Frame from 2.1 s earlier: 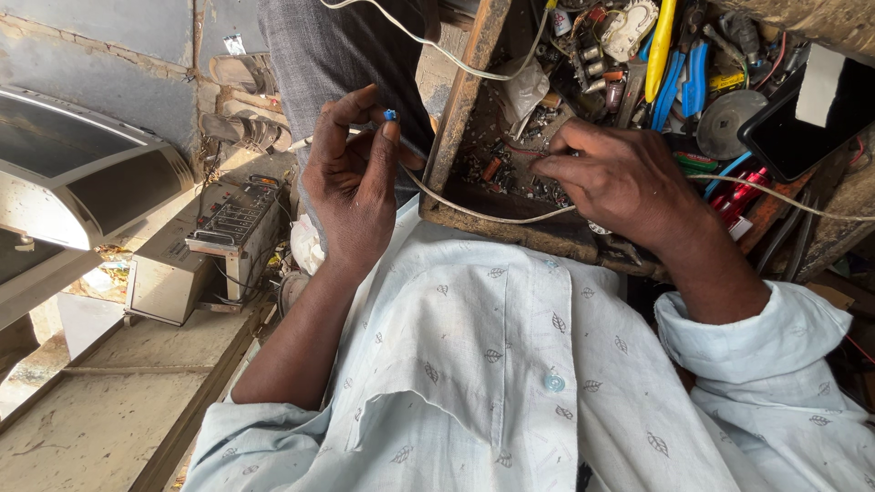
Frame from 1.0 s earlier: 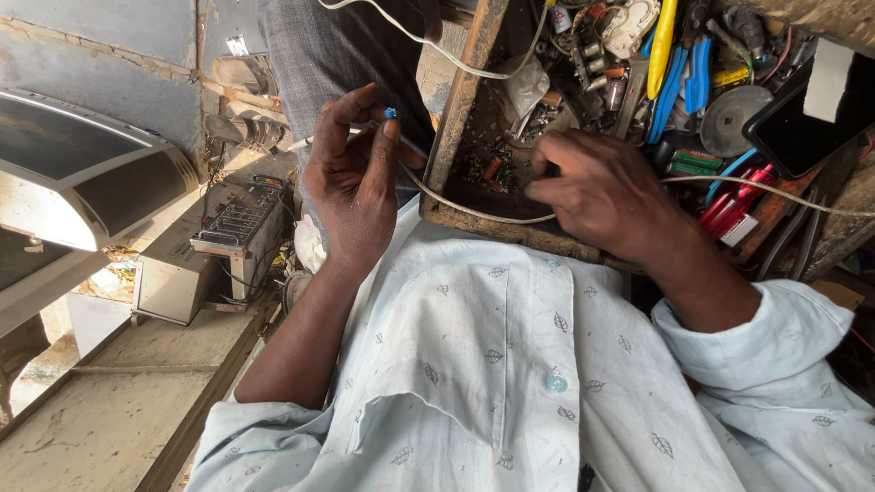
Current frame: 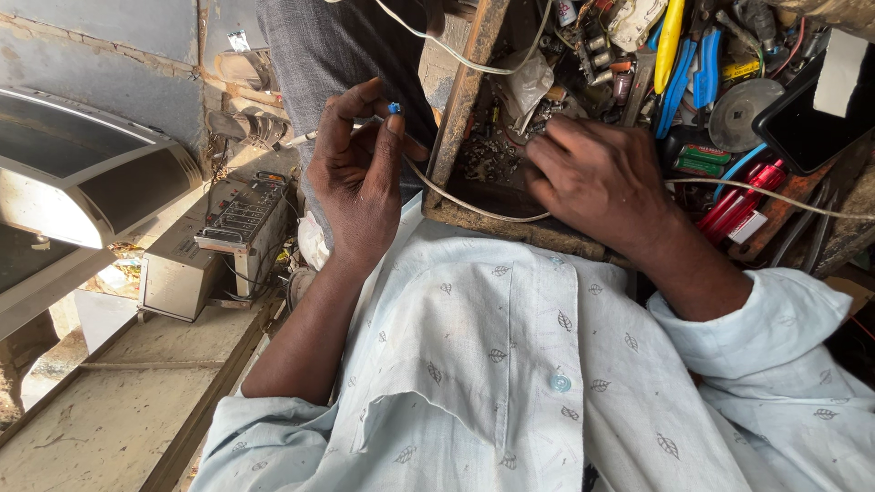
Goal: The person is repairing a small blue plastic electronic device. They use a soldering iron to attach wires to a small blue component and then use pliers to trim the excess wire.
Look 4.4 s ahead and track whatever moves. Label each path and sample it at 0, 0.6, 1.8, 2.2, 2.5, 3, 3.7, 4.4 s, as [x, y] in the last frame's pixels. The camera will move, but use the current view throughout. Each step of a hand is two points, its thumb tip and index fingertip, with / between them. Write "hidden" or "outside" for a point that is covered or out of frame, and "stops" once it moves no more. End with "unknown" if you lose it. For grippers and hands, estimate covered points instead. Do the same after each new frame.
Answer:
small blue component: [394, 108] [393, 106] [378, 126] [393, 108] [396, 111] stops
yellow-handled screwdriver: hidden hidden outside outside [818, 196] [596, 189] [597, 199] hidden
left hand: [395, 120]/[385, 84] [393, 119]/[382, 83] [379, 135]/[366, 109] [393, 120]/[379, 85] [399, 120]/[387, 87] stops
right hand: [535, 171]/[542, 155] [527, 181]/[539, 156] outside unknown

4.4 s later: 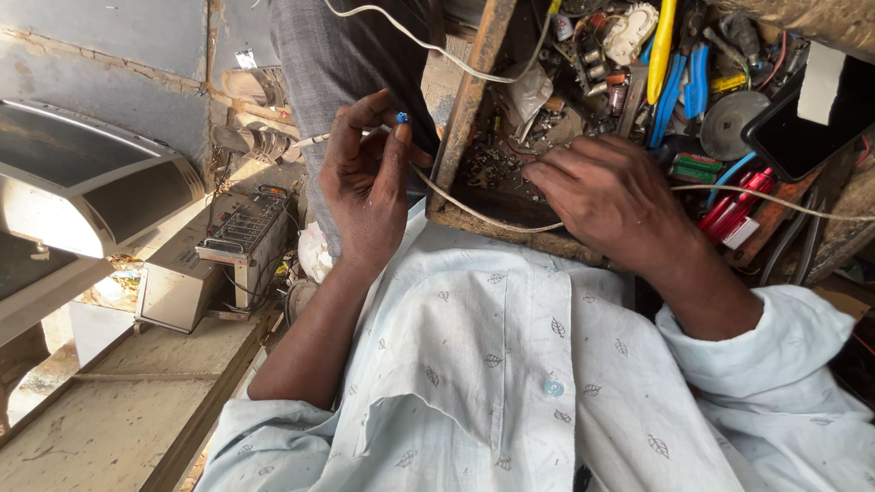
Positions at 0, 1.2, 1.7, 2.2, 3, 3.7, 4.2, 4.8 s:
small blue component: [402, 118] [404, 116] [402, 117] [402, 119] [478, 158] [463, 145] stops
left hand: [403, 128]/[391, 96] [405, 129]/[392, 96] [404, 129]/[391, 96] [403, 130]/[391, 98] [475, 163]/[469, 125] [462, 155]/[451, 113] stops
right hand: [543, 184]/[532, 172] [548, 175]/[547, 169] [543, 170]/[542, 170] [554, 168]/[544, 166] [551, 155]/[559, 167] [544, 161]/[548, 163] [555, 153]/[543, 170] [548, 182]/[533, 181]

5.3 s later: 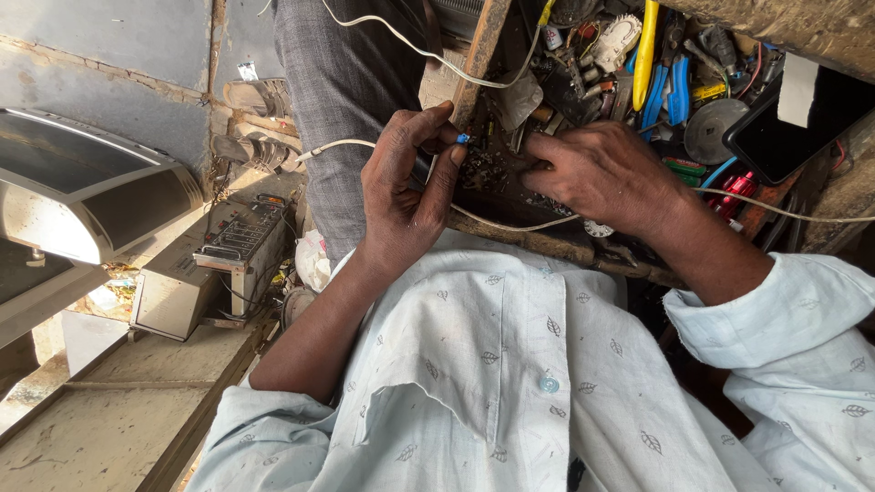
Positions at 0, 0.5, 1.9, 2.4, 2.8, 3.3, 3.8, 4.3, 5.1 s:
small blue component: [462, 138] [464, 139] [711, 73] [734, 85] [751, 94] [717, 97] [736, 108] [731, 121] [728, 125]
yellow-handled screwdriver: hidden hidden [834, 174] [840, 172] [874, 173] [865, 181] [813, 182] [816, 181] [785, 171]
short thin metal wire: hidden hidden hidden [763, 128] [788, 121] [772, 126] [757, 130] [743, 134] hidden
left hand: [463, 150]/[451, 110] [464, 150]/[453, 111] [699, 84]/[727, 60] [721, 98]/[753, 70] [729, 110]/[744, 90] [705, 111]/[726, 92] [713, 113]/[732, 86] [708, 119]/[723, 99] [697, 130]/[717, 118]
right hand: [551, 184]/[533, 179] [552, 184]/[540, 183] [783, 120]/[795, 93] [781, 135]/[790, 122] [808, 131]/[827, 121] [827, 140]/[843, 137] [768, 140]/[780, 110] [759, 145]/[774, 134] [734, 137]/[743, 115]

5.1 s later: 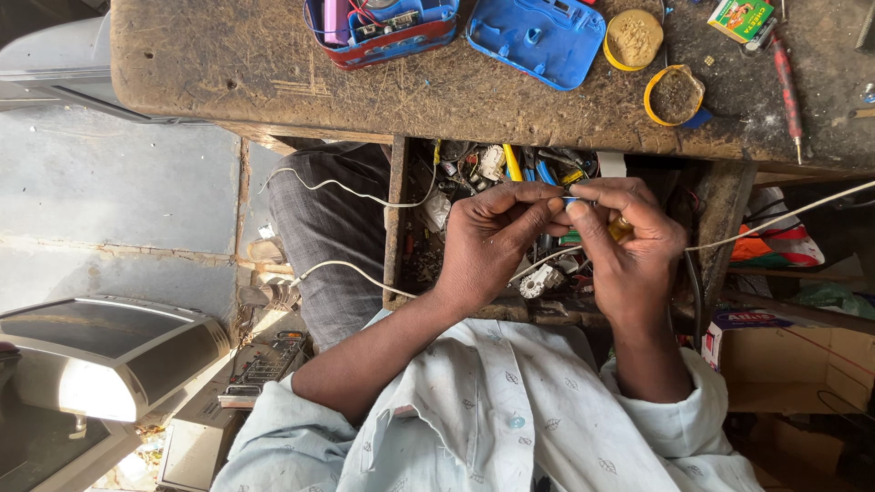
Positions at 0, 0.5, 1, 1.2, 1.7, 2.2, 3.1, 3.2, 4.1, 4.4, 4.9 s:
small blue component: [570, 200] [567, 196] [559, 200] [557, 200] [558, 199] [558, 200] [554, 201] [554, 200] [551, 200] [538, 191] [526, 169]
yellow-handled screwdriver: [621, 224] [623, 218] [612, 219] [611, 218] [611, 221] [612, 221] [607, 220] [608, 220] [607, 221] [616, 217] [546, 217]
left hand: [550, 206]/[562, 196] [542, 210]/[553, 196] [541, 209]/[548, 198] [539, 208]/[545, 198] [541, 211]/[551, 201] [544, 216]/[551, 201] [540, 210]/[542, 201] [541, 210]/[543, 201] [535, 205]/[539, 201] [518, 197]/[522, 194] [507, 175]/[505, 173]
right hand: [577, 206]/[578, 191] [582, 199]/[582, 190] [573, 201]/[572, 194] [571, 202]/[570, 196] [570, 200]/[568, 198] [570, 200]/[570, 201] [567, 204]/[562, 204] [567, 205]/[562, 204] [570, 206]/[569, 189] [591, 221]/[599, 185] outside

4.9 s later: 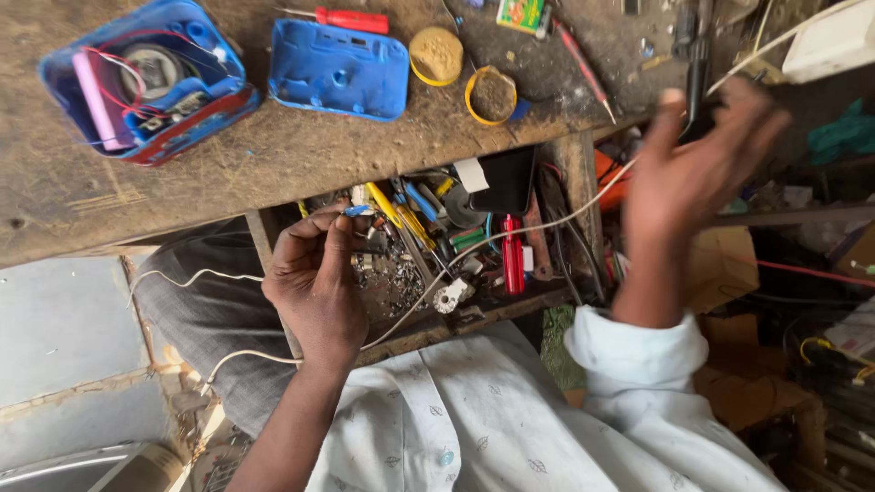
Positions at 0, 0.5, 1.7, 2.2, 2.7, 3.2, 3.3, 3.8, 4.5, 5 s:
small blue component: [358, 210] [331, 140] [330, 96] [332, 94] [336, 93] [338, 93] [337, 93] [338, 94] [353, 101] [376, 109]
soldering iron: [697, 57] hidden [481, 161] [480, 157] [478, 157] [477, 154] [477, 155] [479, 154] [580, 53] [444, 34]
left hand: [343, 223]/[340, 222] [314, 159]/[315, 152] [320, 113]/[321, 111] [321, 114]/[322, 107] [325, 112]/[326, 107] [325, 111]/[328, 108] [325, 111]/[328, 108] [323, 112]/[327, 107] [337, 112]/[331, 113] [358, 115]/[348, 113]
right hand: [665, 96]/[699, 95] [724, 93]/[728, 113] [510, 178]/[518, 157] [505, 174]/[513, 154] [503, 173]/[510, 146] [501, 171]/[509, 145] [501, 170]/[509, 144] [503, 171]/[507, 148] [534, 126]/[546, 148] [389, 113]/[421, 80]

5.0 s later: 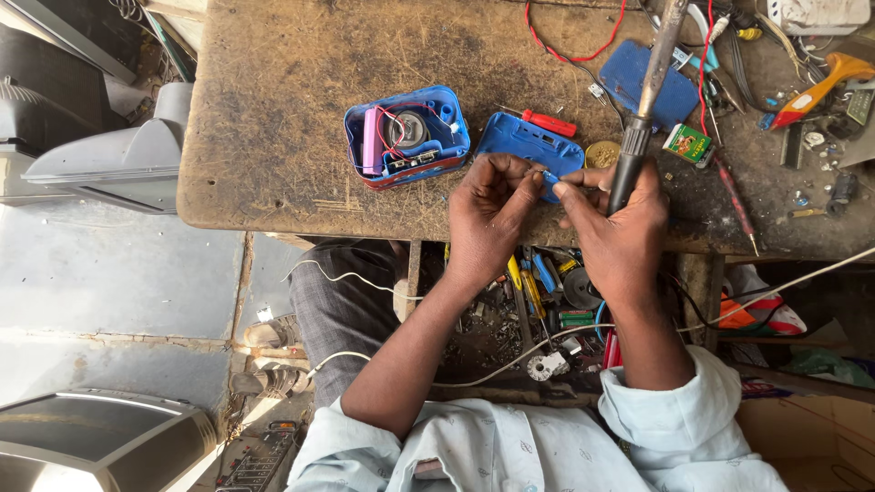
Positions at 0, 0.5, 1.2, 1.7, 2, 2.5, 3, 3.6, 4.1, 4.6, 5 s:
soldering iron: [636, 139] [631, 139] [635, 146] [709, 214] [707, 277] [679, 278] [672, 279] [648, 275] stops
left hand: [534, 179]/[527, 175] [542, 183]/[532, 177] [542, 191]/[547, 182] [530, 187]/[535, 176] [530, 189]/[536, 173] [533, 185]/[541, 173] [529, 178]/[536, 171] [538, 182]/[543, 166] [540, 182]/[545, 177] stops
right hand: [561, 185]/[600, 168] [563, 189]/[595, 174] [559, 196]/[602, 192] [693, 245]/[705, 213] [718, 292]/[744, 281] [697, 302]/[718, 290] [689, 303]/[707, 294] [667, 298]/[683, 288] [669, 297]/[681, 285] [665, 292]/[680, 281] [666, 290]/[681, 280]

